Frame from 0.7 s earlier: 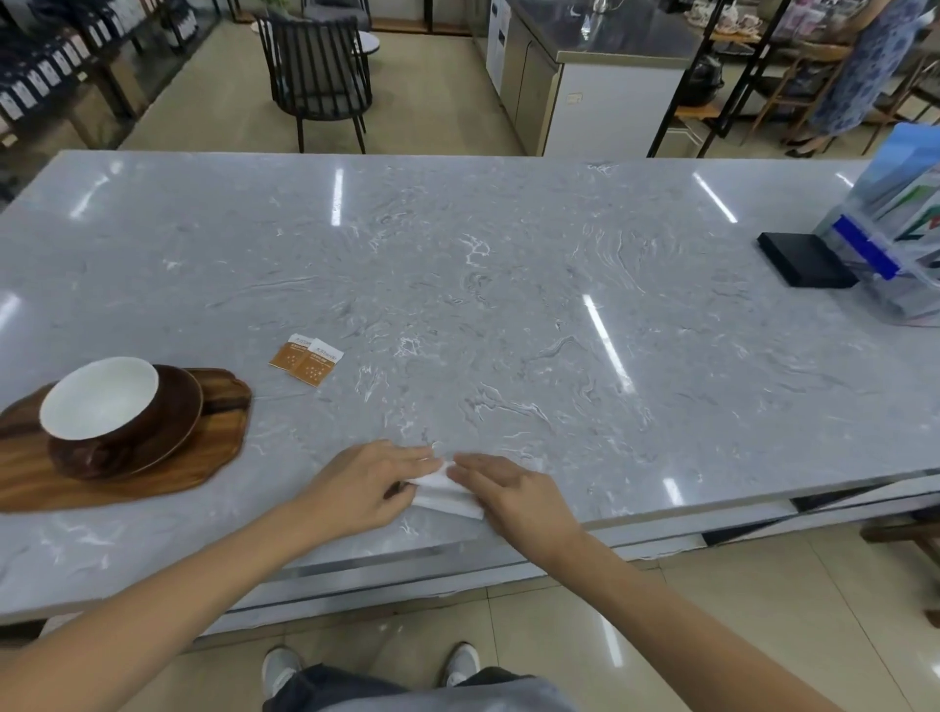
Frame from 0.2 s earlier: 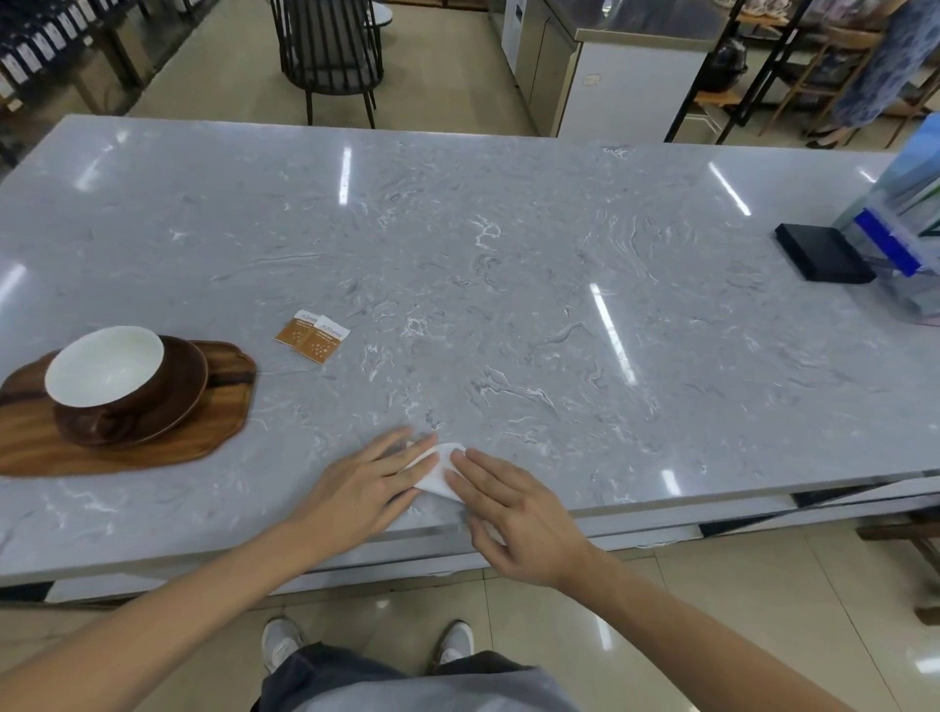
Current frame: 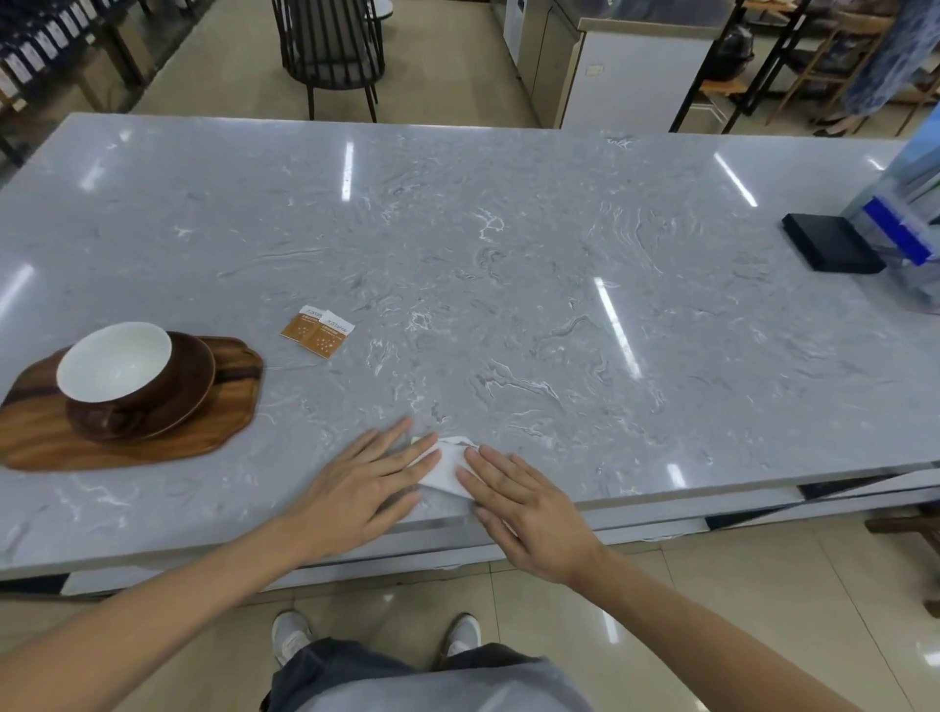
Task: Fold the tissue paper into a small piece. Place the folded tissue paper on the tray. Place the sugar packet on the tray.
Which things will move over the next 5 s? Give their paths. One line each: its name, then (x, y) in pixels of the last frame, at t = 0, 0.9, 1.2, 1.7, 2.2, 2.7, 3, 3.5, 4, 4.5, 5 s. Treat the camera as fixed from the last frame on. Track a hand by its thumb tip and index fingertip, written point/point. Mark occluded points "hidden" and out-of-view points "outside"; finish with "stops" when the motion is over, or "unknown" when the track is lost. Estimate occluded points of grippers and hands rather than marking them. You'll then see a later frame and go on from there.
white tissue paper: (448, 465) (383, 434) (264, 441) (16, 458) outside (35, 400) stops
left hand: (418, 492)/(435, 451) (384, 477)/(403, 421) (273, 458)/(276, 403) (19, 454)/outside outside (54, 379)/(69, 346) (41, 383)/(53, 376) (23, 394)/(70, 362) outside/(34, 339) (39, 308)/(77, 276) (230, 292)/(250, 278)
right hand: (482, 507)/(463, 464) (399, 409)/(425, 356) (270, 371)/(274, 369) (63, 484)/(78, 426) outside (24, 460)/(15, 424) (17, 471)/(35, 433) (14, 466)/(39, 418) outside/(0, 406) (133, 356)/(142, 322) (315, 335)/(343, 307)

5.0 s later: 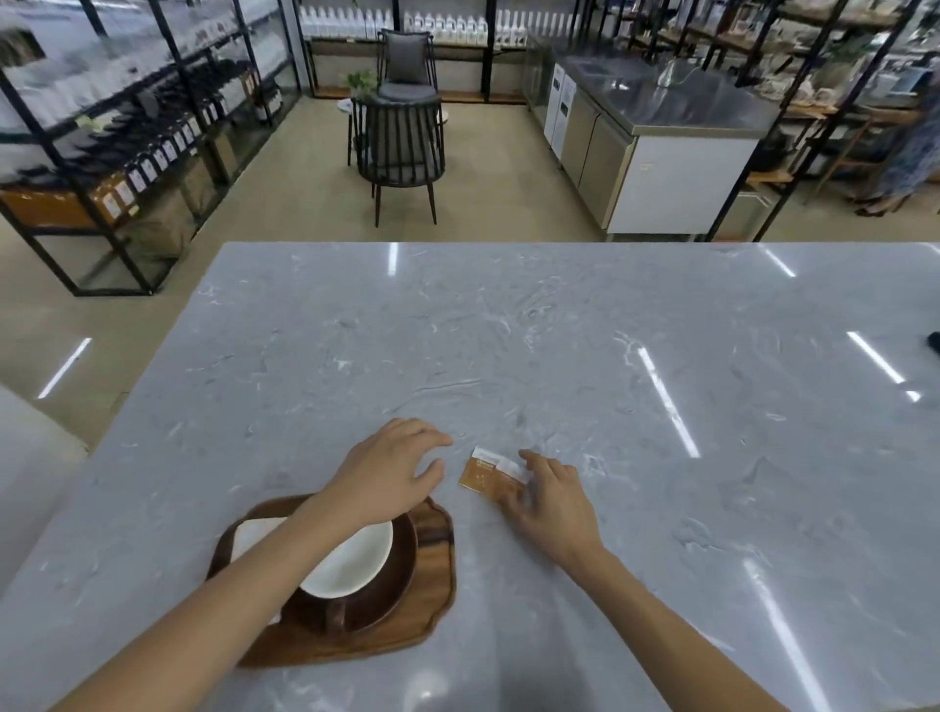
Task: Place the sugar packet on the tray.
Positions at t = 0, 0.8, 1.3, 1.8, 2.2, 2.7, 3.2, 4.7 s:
orange and white sugar packet: (507, 479) (524, 485) (463, 461) (447, 461) (455, 465) (465, 499) (445, 552) (426, 563)
orange and white sugar packet: (479, 470) (479, 470) (479, 470) (482, 474) (508, 465) (492, 504) (465, 550) (438, 561)
left hand: (441, 457)/(451, 437) (520, 494)/(514, 480) (464, 471)/(466, 453) (448, 469)/(448, 455) (458, 473)/(460, 456) (477, 523)/(480, 497) (461, 615)/(454, 568) (450, 647)/(433, 593)
right hand: (503, 490)/(522, 454) (530, 470)/(527, 467) (499, 459)/(505, 441) (481, 489)/(492, 461) (521, 454)/(512, 448) (502, 495)/(497, 465) (470, 540)/(459, 526) (447, 537)/(443, 527)

